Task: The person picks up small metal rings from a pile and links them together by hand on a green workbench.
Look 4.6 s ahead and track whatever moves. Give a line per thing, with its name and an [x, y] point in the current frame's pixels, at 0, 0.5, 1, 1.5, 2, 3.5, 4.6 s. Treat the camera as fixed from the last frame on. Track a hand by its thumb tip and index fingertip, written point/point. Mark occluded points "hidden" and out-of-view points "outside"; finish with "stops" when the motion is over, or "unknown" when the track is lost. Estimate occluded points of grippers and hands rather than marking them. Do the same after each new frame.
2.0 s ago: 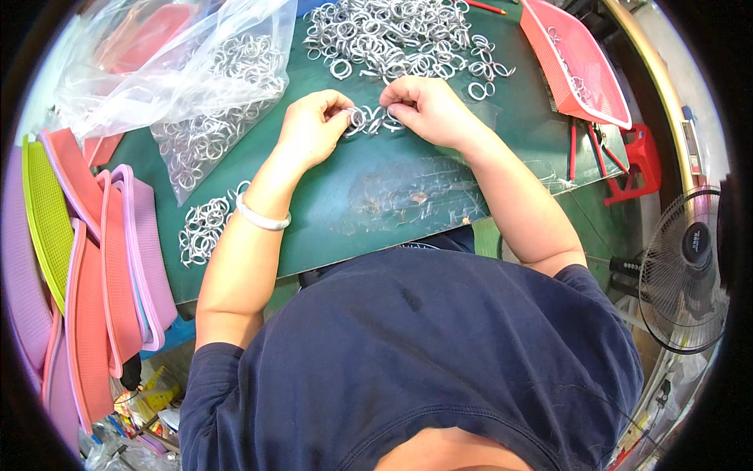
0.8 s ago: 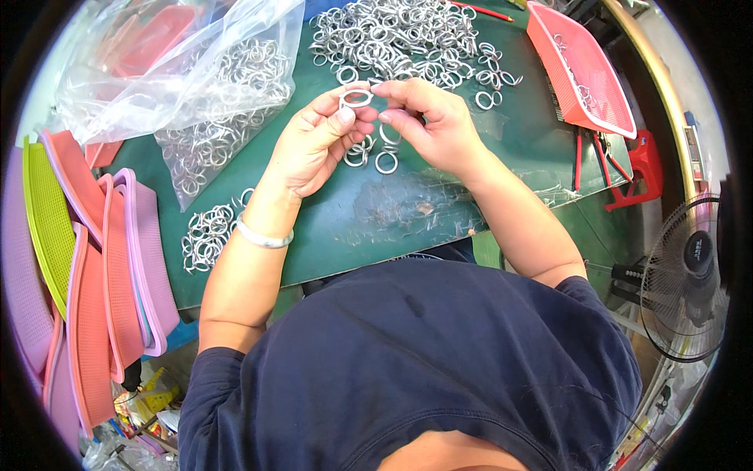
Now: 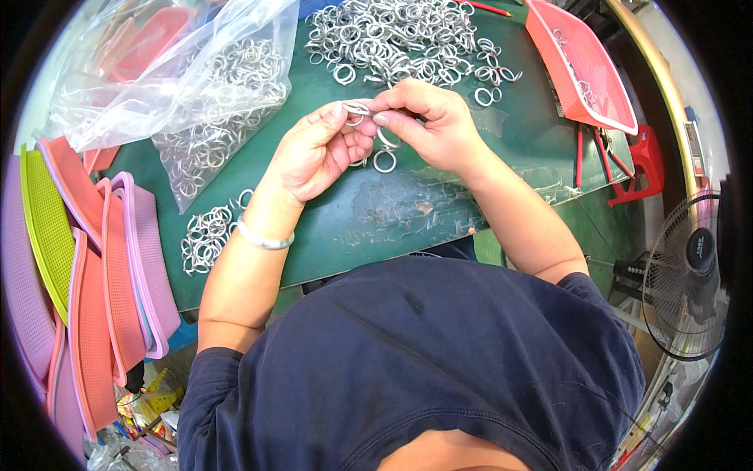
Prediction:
small metal ring: [356, 110] [346, 113] [347, 126] [351, 155] hidden hidden hidden
small metal ring: [386, 135] [389, 120] [384, 117] [380, 115] [371, 112] hidden hidden
small metal ring: [385, 161] [385, 161] [385, 161] [385, 161] [385, 161] [380, 124] [368, 120]
bunch of metal rings: hidden hidden hidden hidden hidden [346, 157] [338, 139]
left hand: [335, 103]/[367, 105] [332, 102]/[365, 99] [337, 105]/[356, 103] [350, 105]/[373, 123] [376, 121]/[372, 124] [354, 109]/[374, 123] [380, 131]/[358, 96]
right hand: [383, 117]/[376, 107] [390, 107]/[383, 97] [389, 105]/[382, 98] [389, 106]/[379, 97] [390, 110]/[375, 88] [391, 114]/[386, 109] [384, 126]/[372, 121]

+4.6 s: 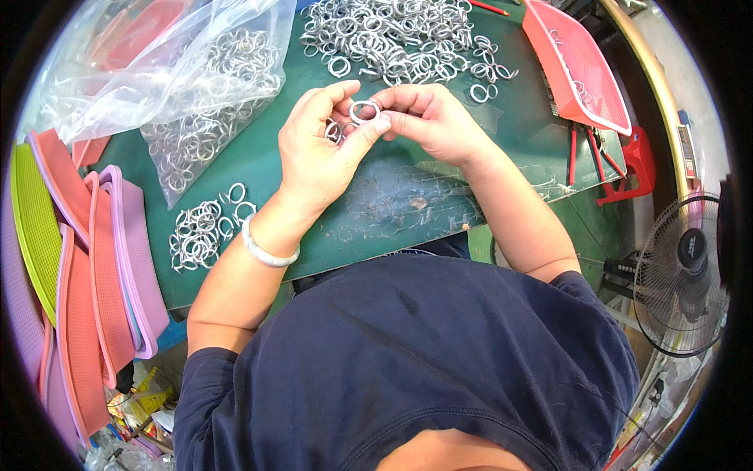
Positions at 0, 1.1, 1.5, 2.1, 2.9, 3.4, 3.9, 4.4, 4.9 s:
small metal ring: hidden [367, 128] [374, 114] [377, 120] [315, 105] hidden hidden hidden hidden
small metal ring: hidden [351, 150] [351, 150] [351, 150] [351, 150] [374, 117] [370, 118] [367, 116] [304, 96]
bunch of metal rings: [333, 132] [318, 126] [355, 153] [355, 154] [315, 131] [326, 142] [335, 149] [337, 148] [301, 125]
left hand: [376, 125]/[355, 89] [313, 89]/[326, 93] [370, 118]/[377, 119] [366, 107]/[378, 124] [301, 82]/[313, 106] [336, 101]/[350, 103] [351, 105]/[362, 121] [344, 100]/[363, 118] [284, 83]/[303, 92]
right hand: [380, 119]/[367, 114] [383, 126]/[374, 123] [390, 98]/[382, 99] [374, 117]/[369, 123] [371, 150]/[363, 135] [380, 111]/[378, 118] [380, 107]/[377, 123] [370, 115]/[372, 133] [364, 142]/[360, 118]

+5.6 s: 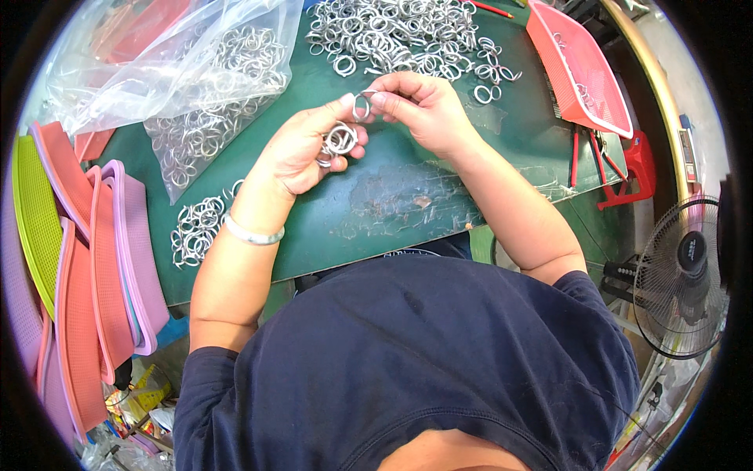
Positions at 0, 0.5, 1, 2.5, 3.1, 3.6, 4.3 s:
bunch of metal rings: [337, 142] [331, 120] [342, 123] [345, 131] hidden hidden hidden
left hand: [345, 97]/[363, 114] [372, 110]/[358, 98] [382, 110]/[365, 98] [328, 87]/[364, 95] outside [375, 102]/[376, 77] [375, 90]/[384, 102]
right hand: [375, 100]/[367, 96] [375, 114]/[364, 105] [380, 110]/[365, 109] [395, 89]/[397, 53] [422, 82]/[406, 68] [422, 83]/[414, 75] [408, 98]/[395, 81]

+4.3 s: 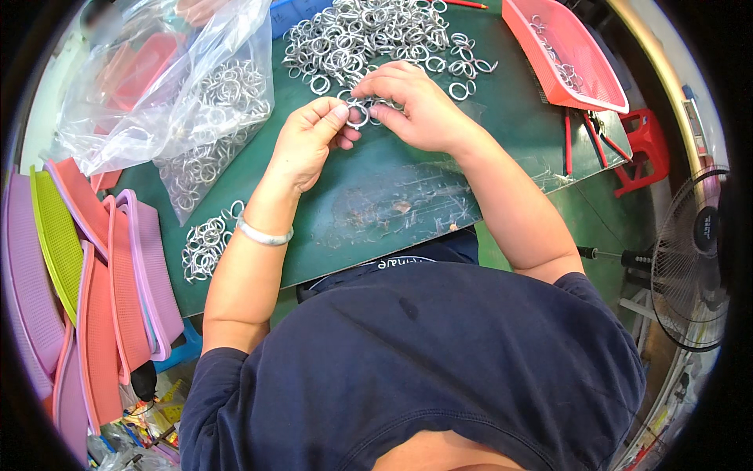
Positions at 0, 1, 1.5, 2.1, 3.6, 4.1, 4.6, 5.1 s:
small metal ring: [356, 114] [357, 113] [352, 113] [331, 106] [344, 150] hidden hidden hidden
bunch of metal rings: hidden hidden hidden hidden hidden [334, 123] [341, 145] [353, 151]
left hand: [344, 106]/[356, 115] [345, 105]/[357, 119] [333, 98]/[352, 113] [323, 112]/[328, 108] [349, 116]/[359, 126] [318, 101]/[333, 110] [347, 117]/[357, 110] [362, 116]/[377, 120]
right hand: [378, 108]/[362, 94] [372, 108]/[370, 104] [372, 110]/[371, 104] [383, 118]/[390, 104] [364, 121]/[357, 79] [388, 100]/[373, 73] [389, 114]/[397, 111] [386, 97]/[379, 104]

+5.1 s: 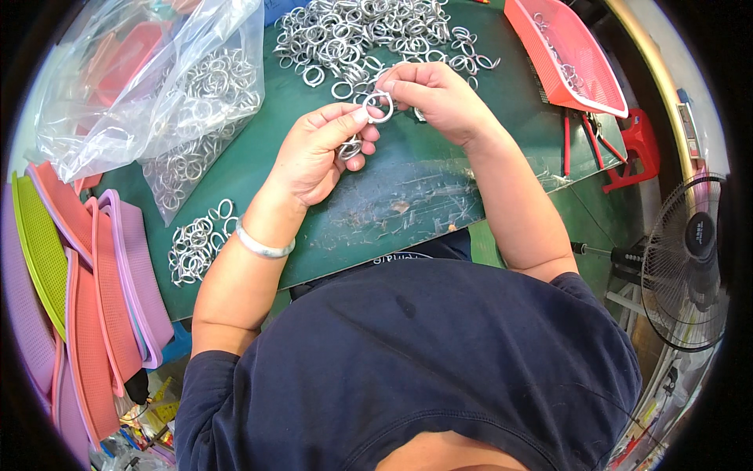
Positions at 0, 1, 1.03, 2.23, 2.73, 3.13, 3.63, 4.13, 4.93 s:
bunch of metal rings: [349, 147] [341, 138] [341, 138] [334, 146] [341, 147] [343, 147] [323, 134] [334, 145] [339, 141]
small metal ring: [378, 106] [355, 112] [354, 114] hidden hidden hidden hidden hidden hidden
small metal ring: hidden hidden hidden hidden hidden hidden hidden [378, 78] [353, 100]
left hand: [360, 111]/[376, 115] [337, 106]/[352, 112] [336, 106]/[351, 112] [327, 96]/[349, 105] [345, 103]/[357, 105] [340, 101]/[356, 104] [308, 102]/[326, 97] [341, 102]/[352, 104] [341, 102]/[351, 94]
right hand: [385, 90]/[377, 97] [382, 108]/[373, 108] [384, 102]/[376, 101] [379, 101]/[376, 91] [374, 101]/[366, 69] [377, 99]/[365, 60] [395, 83]/[390, 66] [385, 88]/[383, 67] [375, 102]/[365, 88]

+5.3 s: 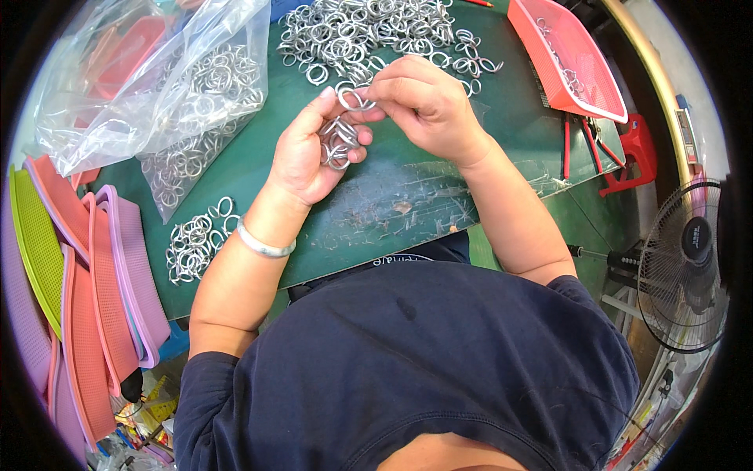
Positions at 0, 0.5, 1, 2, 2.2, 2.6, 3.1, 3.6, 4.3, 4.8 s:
bunch of metal rings: [338, 142] [337, 137] [332, 134] [342, 131] [340, 130] [345, 141] [340, 133] [337, 131] [336, 123] [334, 129]
small metal ring: hidden [392, 85] [397, 91] [376, 104] [376, 103] [361, 101] [351, 98] hidden hidden hidden
left hand: [330, 92]/[362, 96] [324, 90]/[361, 88] [325, 94]/[347, 96] [371, 116]/[370, 110] [365, 113]/[366, 106] [340, 94]/[363, 87] [341, 98]/[356, 78] [330, 89]/[354, 91] [369, 117]/[363, 109] [370, 117]/[360, 103]
right hand: [388, 101]/[373, 95] [399, 92]/[394, 72] [401, 98]/[391, 78] [383, 104]/[365, 93] [384, 101]/[370, 90] [386, 94]/[374, 84] [396, 108]/[391, 89] [389, 93]/[387, 84] [382, 93]/[382, 86] [377, 98]/[374, 95]

